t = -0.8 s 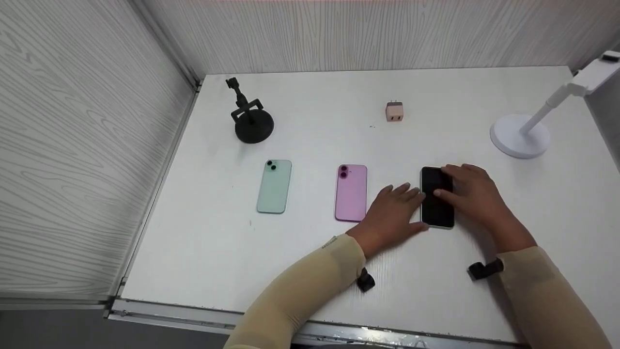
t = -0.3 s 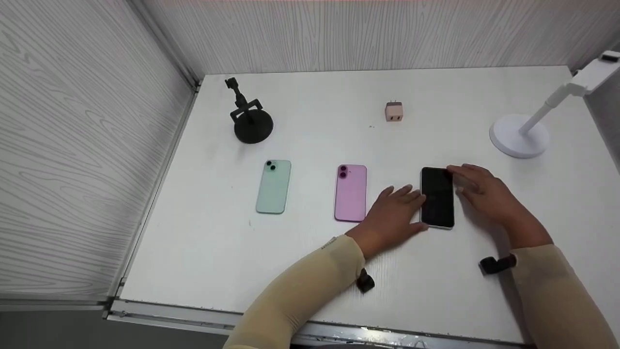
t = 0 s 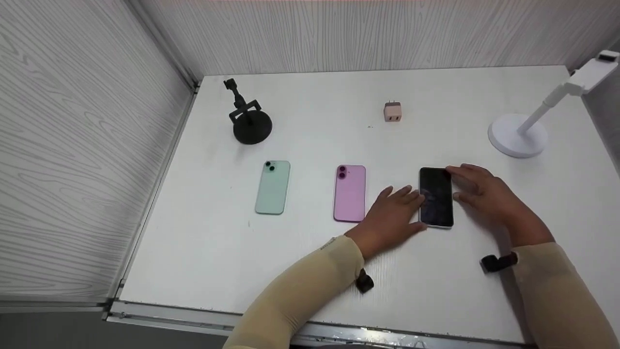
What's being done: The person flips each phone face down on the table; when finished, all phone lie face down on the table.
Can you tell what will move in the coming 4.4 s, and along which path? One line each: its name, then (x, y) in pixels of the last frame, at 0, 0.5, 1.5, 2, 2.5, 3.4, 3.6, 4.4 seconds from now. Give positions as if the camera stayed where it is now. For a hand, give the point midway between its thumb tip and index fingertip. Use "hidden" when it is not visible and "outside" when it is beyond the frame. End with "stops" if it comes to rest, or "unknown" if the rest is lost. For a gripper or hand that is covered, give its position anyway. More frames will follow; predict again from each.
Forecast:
right hand: (446, 176) (445, 181) (449, 175) (448, 178) (434, 187) (431, 199) (431, 200) (432, 208)

